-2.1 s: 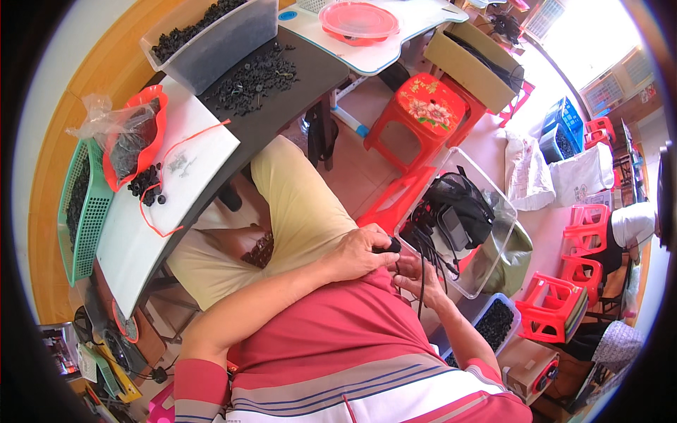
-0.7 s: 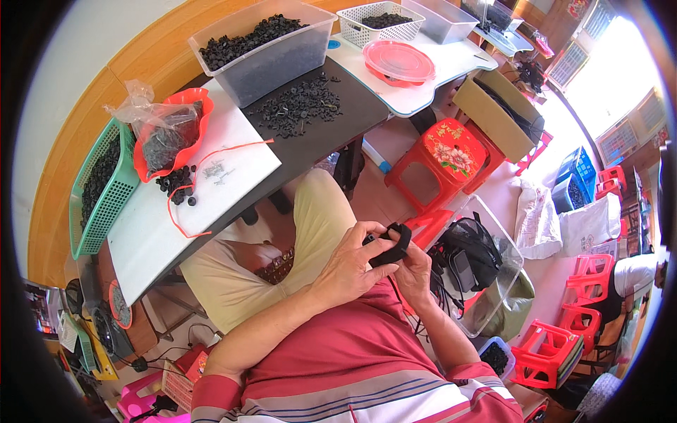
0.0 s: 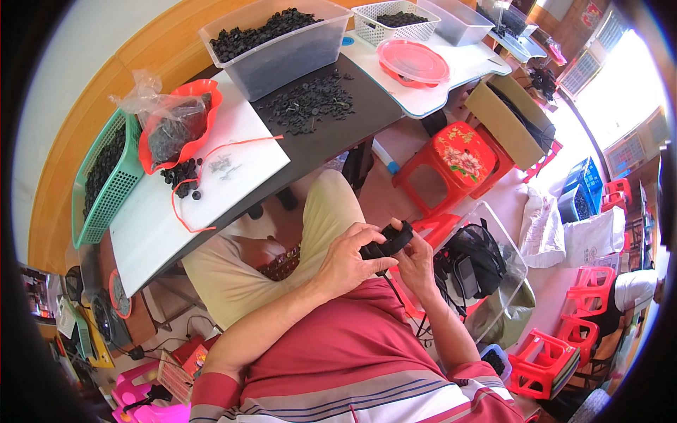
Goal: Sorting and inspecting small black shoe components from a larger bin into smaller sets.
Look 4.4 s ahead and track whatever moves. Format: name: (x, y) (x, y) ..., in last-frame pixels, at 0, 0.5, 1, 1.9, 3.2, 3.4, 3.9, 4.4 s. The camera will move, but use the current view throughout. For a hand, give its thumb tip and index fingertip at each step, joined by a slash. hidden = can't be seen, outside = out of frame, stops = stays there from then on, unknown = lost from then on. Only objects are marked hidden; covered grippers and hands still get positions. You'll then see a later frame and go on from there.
left hand: (395, 265)/(383, 241) (395, 266)/(387, 243) (393, 260)/(388, 234) (396, 263)/(390, 234) (380, 243)/(380, 221) (378, 240)/(372, 216) (378, 243)/(377, 221) (379, 243)/(379, 221)
right hand: (390, 242)/(392, 222) (393, 237)/(394, 219) (395, 233)/(394, 222) (394, 235)/(393, 221) (386, 244)/(380, 237) (384, 244)/(379, 238) (383, 253)/(379, 242) (391, 246)/(399, 230)

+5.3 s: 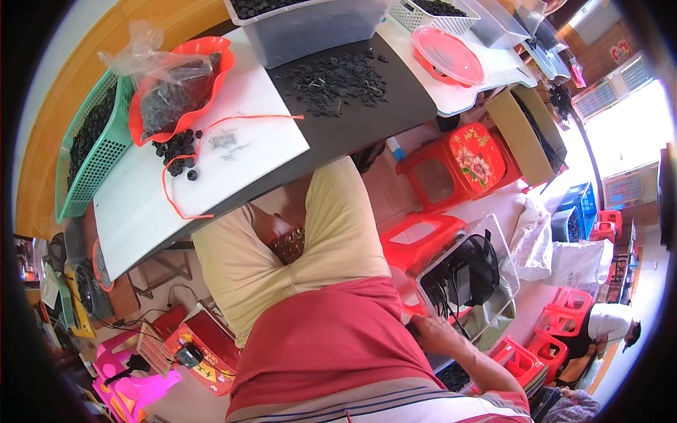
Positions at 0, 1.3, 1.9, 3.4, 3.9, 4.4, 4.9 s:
black strap-on device with cable: (414, 329) (260, 378) (214, 334) (233, 313) (233, 326) (239, 348) (240, 354)
left hand: (226, 347)/(230, 347) (253, 377)/(258, 377) (194, 318)/(193, 324) (217, 297)/(204, 276) (205, 302)/(189, 268) (195, 253)/(177, 251) (205, 243)/(203, 244)
right hand: (410, 333)/(413, 324) (428, 331)/(433, 322) (245, 328)/(218, 310) (251, 327)/(241, 311) (253, 336)/(240, 319) (257, 356)/(244, 342) (256, 362)/(250, 346)

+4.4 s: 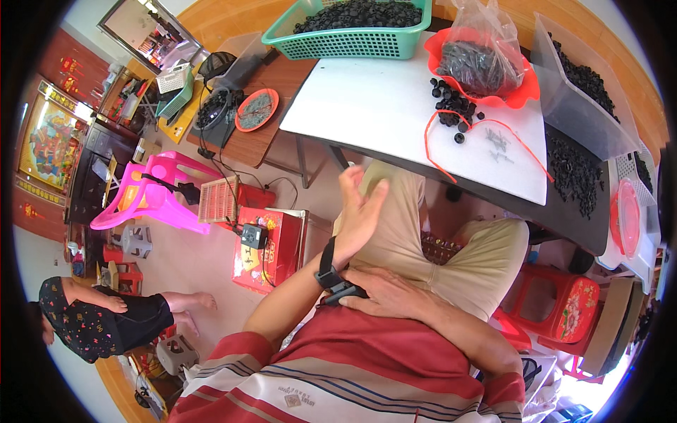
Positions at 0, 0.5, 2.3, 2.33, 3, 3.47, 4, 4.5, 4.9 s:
left hand: (385, 184)/(361, 166) (388, 183)/(382, 182) (471, 247)/(469, 243) (471, 248)/(469, 244) (476, 258)/(474, 255) (480, 267)/(478, 265) (484, 273)/(481, 271) stops
right hand: (345, 302)/(343, 282) (337, 306)/(342, 289) (492, 378)/(495, 382) (487, 380)/(491, 383) (489, 382)/(495, 380) (510, 372)/(512, 371) (477, 389)/(480, 393) (478, 391)/(466, 392) (474, 395)/(474, 393)

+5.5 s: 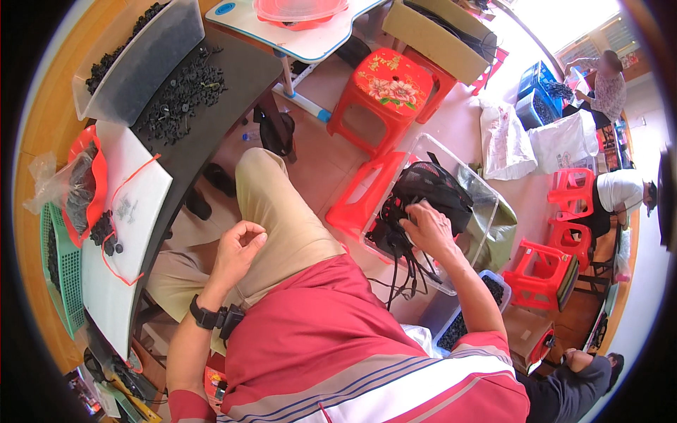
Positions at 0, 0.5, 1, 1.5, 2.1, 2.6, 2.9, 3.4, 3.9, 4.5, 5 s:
black mesh pouch: (436, 190) (439, 191) (475, 203) (448, 194) stops
black strap-on device with cable: hidden hidden hidden hidden hidden hidden hidden hidden (399, 218) (341, 216) (277, 190)
right hand: (404, 224)/(409, 216) (434, 186)/(434, 180) (503, 187)/(507, 181) (468, 184)/(473, 163) (432, 261)/(426, 263) (440, 266)/(446, 269) (414, 303)/(428, 302) (435, 295)/(434, 296) (468, 220)/(462, 230) (480, 327)/(457, 294) (445, 312)/(438, 292)

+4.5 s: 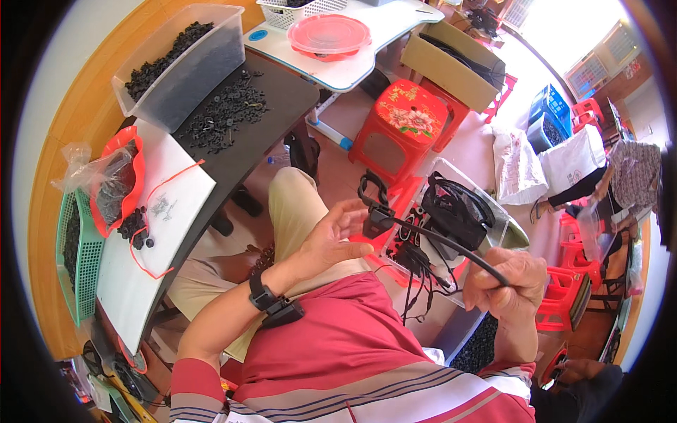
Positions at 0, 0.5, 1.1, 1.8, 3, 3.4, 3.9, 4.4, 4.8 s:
black strap-on device with cable: (376, 211) (315, 198) (316, 259) (314, 258) (290, 244) (299, 249) (336, 256) (337, 243) (330, 244)
left hand: (368, 248)/(364, 205) (325, 221)/(321, 184) (329, 299)/(328, 243) (325, 294)/(317, 257) (295, 260)/(282, 244) (301, 256)/(298, 247) (339, 266)/(337, 255) (346, 262)/(333, 234) (338, 267)/(326, 236)
right hand: (492, 301)/(470, 276) (460, 305)/(454, 290) (354, 248)/(332, 229) (316, 241)/(305, 230) (282, 241)/(272, 209) (283, 219)/(283, 188) (269, 178)/(272, 159) (280, 128)/(282, 120) (247, 122)/(250, 111)

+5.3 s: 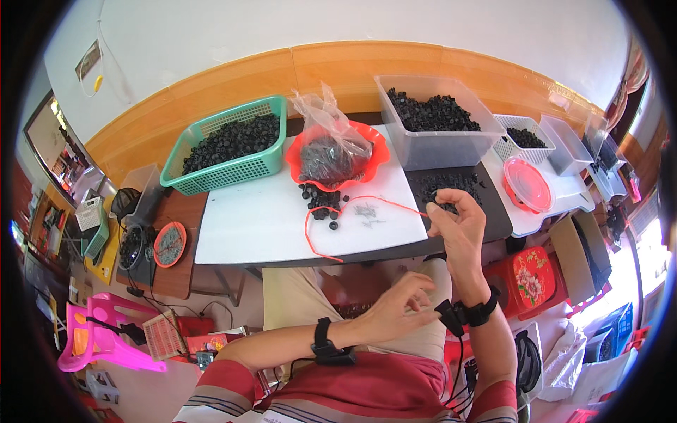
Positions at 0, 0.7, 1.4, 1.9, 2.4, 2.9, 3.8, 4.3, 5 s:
clear plastic bag of metal pins: (330, 148) (335, 151) (330, 106) (339, 85) (337, 95) (330, 107) (334, 91) stops
red scalloped bowl: (337, 157) (337, 157) (337, 157) (337, 157) (337, 157) (337, 157) (347, 138) (342, 137) (325, 133)
left hand: (432, 318)/(436, 288) (330, 265)/(326, 253) (312, 229)/(308, 218) (319, 207)/(309, 182) (325, 203)/(317, 184) (325, 204)/(318, 185) (329, 211)/(320, 188) (323, 207)/(318, 191) (319, 204)/(318, 196)
right hand: (430, 207)/(437, 195) (319, 138)/(322, 112) (333, 84)/(338, 88) (347, 59)/(348, 63) (344, 71)/(346, 73) (337, 107)/(343, 95) (365, 111)/(367, 107) (364, 111)/(364, 102) (382, 200)/(381, 189)

